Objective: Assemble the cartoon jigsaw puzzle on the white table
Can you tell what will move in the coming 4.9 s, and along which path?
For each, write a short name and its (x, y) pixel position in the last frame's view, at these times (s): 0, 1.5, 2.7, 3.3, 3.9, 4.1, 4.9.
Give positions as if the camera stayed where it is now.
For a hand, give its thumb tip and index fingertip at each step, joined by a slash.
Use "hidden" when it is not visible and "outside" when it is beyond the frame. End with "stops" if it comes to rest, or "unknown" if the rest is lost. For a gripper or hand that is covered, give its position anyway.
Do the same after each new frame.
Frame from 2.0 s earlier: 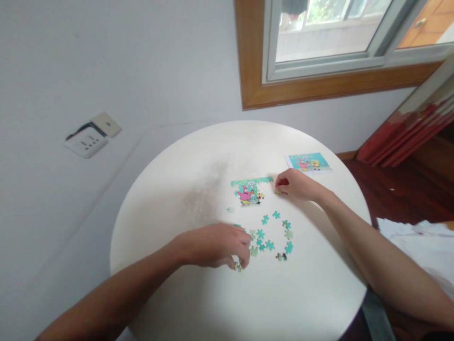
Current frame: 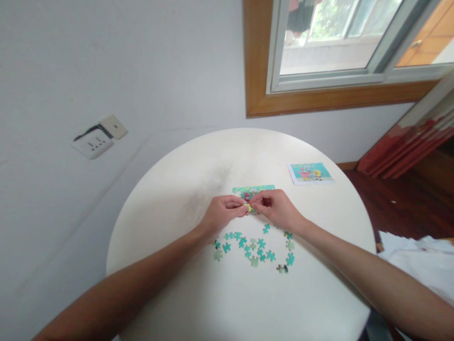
yellow cartoon puzzle piece: (250, 207) (265, 197) stops
left hand: (251, 208)/(248, 206) (242, 205)/(249, 205) stops
right hand: (251, 205)/(249, 208) (266, 194)/(268, 193) (266, 196)/(264, 198) (266, 195)/(265, 197) (263, 198)/(261, 197) (263, 197)/(262, 195) (276, 195)/(265, 198)

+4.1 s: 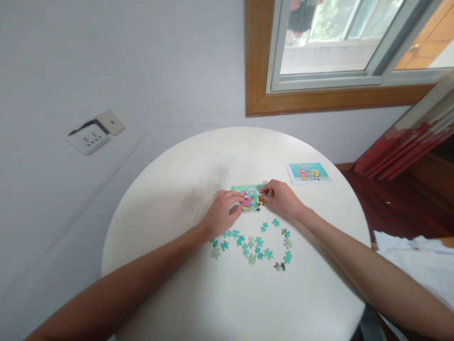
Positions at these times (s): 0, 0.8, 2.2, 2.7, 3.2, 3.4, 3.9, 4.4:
left hand: (242, 205)/(250, 205) (241, 204)/(250, 204) (231, 194)/(237, 194) (230, 193)/(236, 193) (231, 195)/(236, 193) (231, 195)/(236, 193) (231, 195)/(237, 195) (232, 196)/(238, 197)
right hand: (262, 196)/(260, 194) (275, 194)/(263, 197) (273, 194)/(259, 196) (272, 190)/(260, 191) (271, 193)/(259, 195) (266, 206)/(258, 210) (272, 225)/(269, 231) (271, 228)/(269, 235)

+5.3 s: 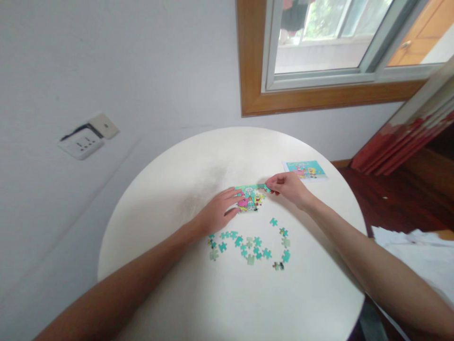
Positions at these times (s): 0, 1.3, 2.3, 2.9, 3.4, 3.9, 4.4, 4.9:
teal puzzle piece: (268, 189) (269, 189) hidden (280, 210) stops
pale green puzzle piece with black patch: (278, 265) (278, 265) (278, 265) (277, 263) (270, 221) (261, 203) (260, 207) (259, 208)
left hand: (237, 209)/(248, 201) (237, 209)/(247, 200) (230, 197)/(239, 194) (226, 197)/(240, 195) (230, 198)/(240, 195) (241, 212)/(252, 208) stops

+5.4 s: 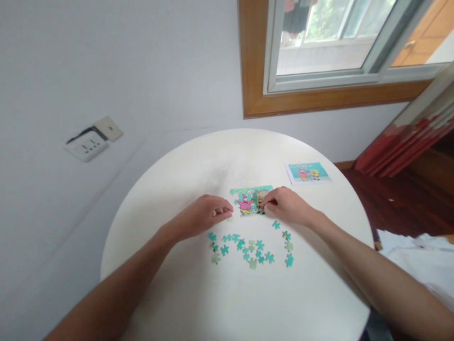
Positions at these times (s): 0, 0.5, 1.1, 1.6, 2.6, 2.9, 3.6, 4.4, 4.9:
teal puzzle piece with yellow and dark marks: (214, 247) (214, 247) (214, 247) (214, 246) (233, 222) (239, 215) (244, 208) (270, 196) (269, 199)
left hand: (229, 214)/(231, 215) (210, 247)/(213, 244) (210, 247)/(217, 250) (213, 247)/(217, 248) (226, 231)/(225, 236) (238, 214)/(241, 217) (241, 209)/(242, 208) (239, 206)/(245, 205) (241, 213)/(249, 205)
right hand: (271, 205)/(261, 211) (270, 198)/(260, 201) (269, 198)/(261, 201) (269, 198)/(260, 202) (267, 198)/(259, 199) (249, 212)/(245, 215) (244, 211)/(247, 208) (271, 191)/(270, 193) (271, 196)/(271, 198)

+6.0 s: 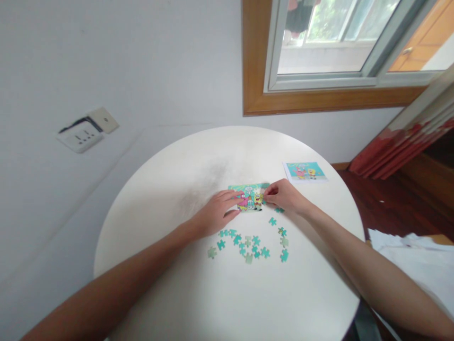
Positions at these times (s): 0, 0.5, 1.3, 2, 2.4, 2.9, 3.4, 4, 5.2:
right hand: (265, 200)/(265, 202) (265, 199)/(264, 202) (273, 196)/(263, 200) (272, 198)/(262, 202) (281, 181)/(271, 181) (286, 210)/(280, 210) (286, 209)/(282, 209) (286, 209)/(281, 208) (270, 252)/(269, 253)

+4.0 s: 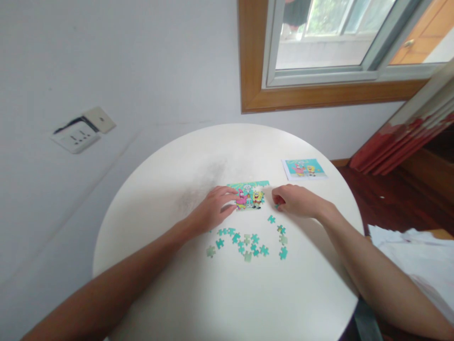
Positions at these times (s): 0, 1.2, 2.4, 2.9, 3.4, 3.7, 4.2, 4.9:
teal puzzle piece: (241, 246) (241, 246) (241, 246) (241, 246) (241, 246) (241, 248) (252, 218) (264, 183)
left hand: (235, 205)/(243, 201) (235, 206)/(244, 202) (235, 205)/(244, 202) (234, 204)/(242, 201) (230, 201)/(236, 199) (231, 200)/(236, 200) (234, 204)/(242, 201) (239, 214)/(247, 201)
right hand: (285, 207)/(280, 206) (269, 250)/(268, 251) (260, 250)/(256, 246) (262, 236)/(262, 243) (242, 238)/(246, 238) (240, 258)/(241, 246) (241, 255)/(234, 259) (266, 180)/(264, 181)

